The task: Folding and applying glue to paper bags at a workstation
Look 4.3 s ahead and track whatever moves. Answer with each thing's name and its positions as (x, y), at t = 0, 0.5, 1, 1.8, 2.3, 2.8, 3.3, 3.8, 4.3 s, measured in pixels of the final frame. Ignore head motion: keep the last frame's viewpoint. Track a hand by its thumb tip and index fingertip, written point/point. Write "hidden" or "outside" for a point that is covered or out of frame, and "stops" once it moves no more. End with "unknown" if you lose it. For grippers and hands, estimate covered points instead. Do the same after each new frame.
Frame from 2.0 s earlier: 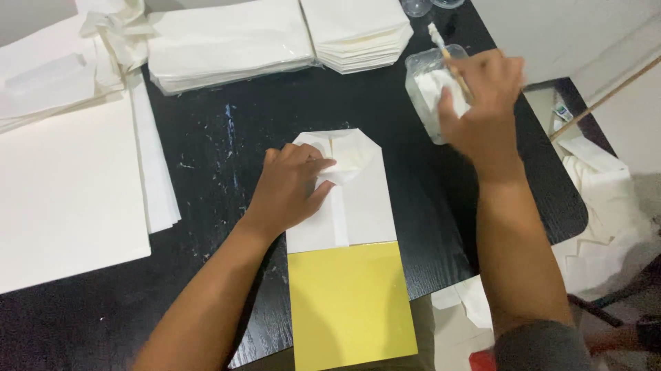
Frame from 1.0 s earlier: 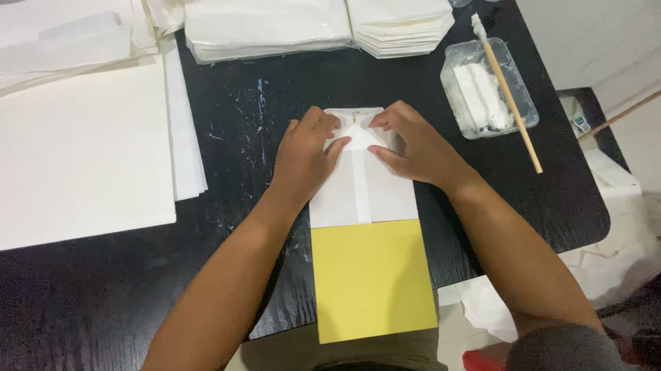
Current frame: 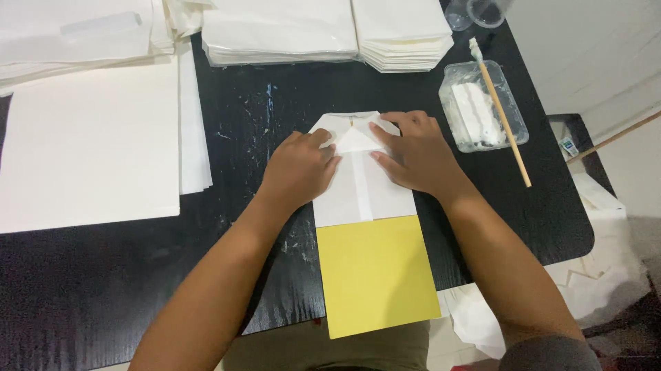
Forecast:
left hand: (335, 156)/(332, 152) (345, 170)/(341, 145) (346, 164)/(337, 141) (334, 163)/(328, 157) (351, 172)/(344, 143) (337, 161)/(332, 156) (351, 176)/(343, 150) (341, 168)/(336, 157) (340, 160)/(336, 149)
right hand: (376, 154)/(367, 130) (370, 154)/(367, 140) (373, 158)/(361, 135) (371, 155)/(362, 136) (383, 154)/(376, 147) (375, 155)/(363, 134) (386, 151)/(389, 151) (381, 155)/(377, 152) (362, 156)/(352, 131)

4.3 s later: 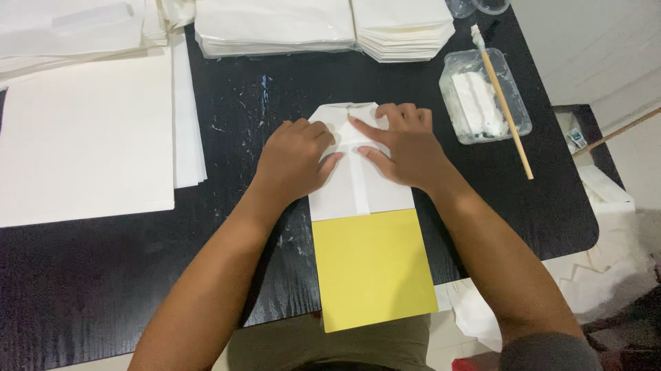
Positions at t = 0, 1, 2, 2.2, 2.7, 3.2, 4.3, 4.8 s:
long wooden glue brush: (502, 101) (502, 101) (502, 101) (502, 101) (515, 102) (640, 101) (607, 76) (605, 75)
left hand: (337, 152)/(333, 141) (330, 149)/(325, 146) (340, 153)/(319, 152) (338, 152)/(319, 154) (336, 151)/(325, 149) (348, 156)/(338, 117) (364, 179)/(364, 144) (364, 180)/(365, 143)
right hand: (359, 148)/(349, 123) (384, 141)/(374, 134) (564, 97)/(561, 75) (528, 105)/(495, 104) (517, 83)/(502, 83) (612, 71)/(617, 75) (560, 70)/(570, 67) (546, 75)/(558, 66)

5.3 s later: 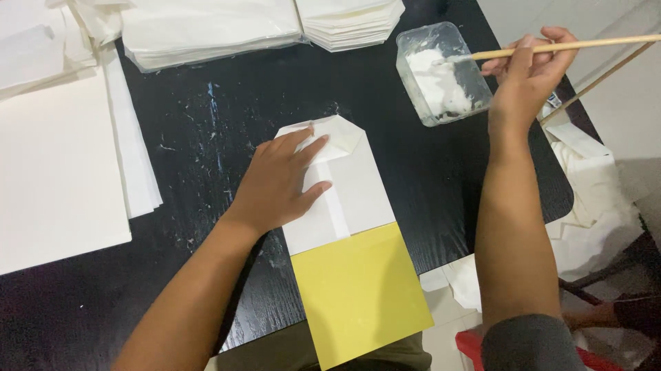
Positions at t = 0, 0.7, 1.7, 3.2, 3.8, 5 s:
long wooden glue brush: (558, 46) (543, 47) (538, 50) (373, 82) (382, 76) (393, 71)
left hand: (328, 185)/(326, 141) (308, 160)/(284, 120) (354, 184)/(333, 139) (358, 192)/(338, 139) stops
right hand: (531, 40)/(544, 33) (530, 36)/(542, 34) (506, 39)/(535, 32) (314, 115)/(331, 92) (328, 99)/(346, 77) (333, 95)/(346, 75)

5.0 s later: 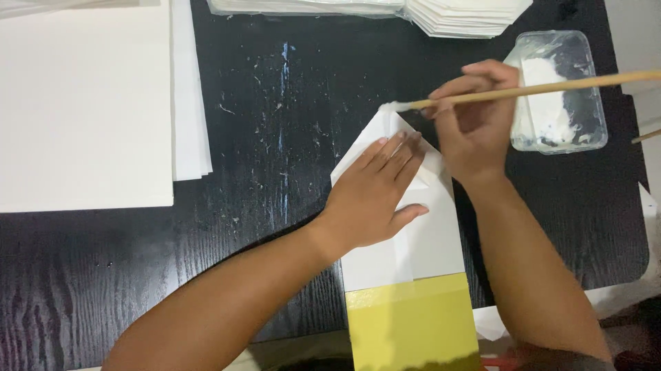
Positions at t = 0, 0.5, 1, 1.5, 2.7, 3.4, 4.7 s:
long wooden glue brush: (537, 89) (544, 90) (543, 96) (553, 97) (561, 99) (571, 95) (569, 93)
right hand: (441, 96)/(470, 77) (446, 95)/(478, 77) (443, 100)/(469, 80) (464, 90)/(500, 75) (462, 101)/(493, 84) (464, 106)/(488, 89) (470, 108)/(499, 85)

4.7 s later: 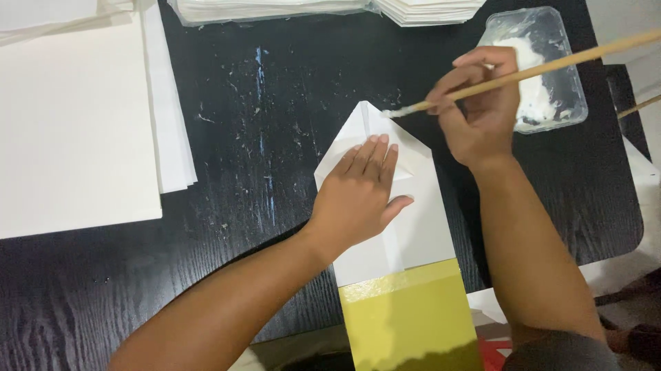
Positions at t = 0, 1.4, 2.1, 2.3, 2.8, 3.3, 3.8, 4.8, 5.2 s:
long wooden glue brush: (534, 71) (529, 78) (576, 47) (616, 73) outside (582, 56) (547, 71) (561, 88) (561, 88)
left hand: (412, 200)/(393, 147) (411, 200)/(392, 145) (412, 199)/(396, 144) (413, 197)/(412, 146) (420, 203)/(434, 181) (396, 191)/(405, 158) (395, 189)/(398, 158) (367, 168)/(330, 113) (376, 159)/(344, 99)
right hand: (441, 95)/(466, 69) (420, 89)/(436, 69) (477, 62)/(506, 55) (547, 40)/(529, 15) outside (580, 57)/(566, 25) (518, 75)/(548, 37) (387, 141)/(406, 139) (378, 152)/(399, 132)

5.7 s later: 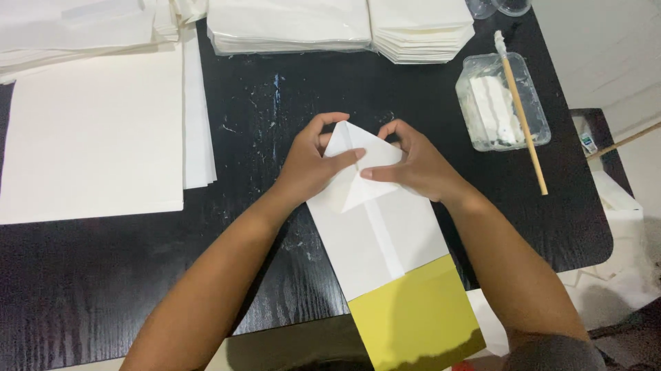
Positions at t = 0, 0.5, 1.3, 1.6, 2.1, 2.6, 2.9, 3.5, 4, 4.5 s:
left hand: (362, 154)/(349, 119) (359, 157)/(354, 117) (362, 159)/(366, 123) (367, 174)/(361, 128) (357, 156)/(358, 121) (365, 160)/(355, 123) (361, 152)/(358, 120) (365, 162)/(357, 116) (364, 159)/(356, 115) (362, 169)/(360, 119)
right hand: (367, 175)/(377, 143) (363, 179)/(371, 146) (390, 160)/(386, 128) (374, 163)/(380, 127) (374, 159)/(382, 121) (390, 134)/(390, 118) (375, 154)/(385, 117) (405, 123)/(391, 116) (376, 150)/(388, 113) (383, 149)/(384, 113)

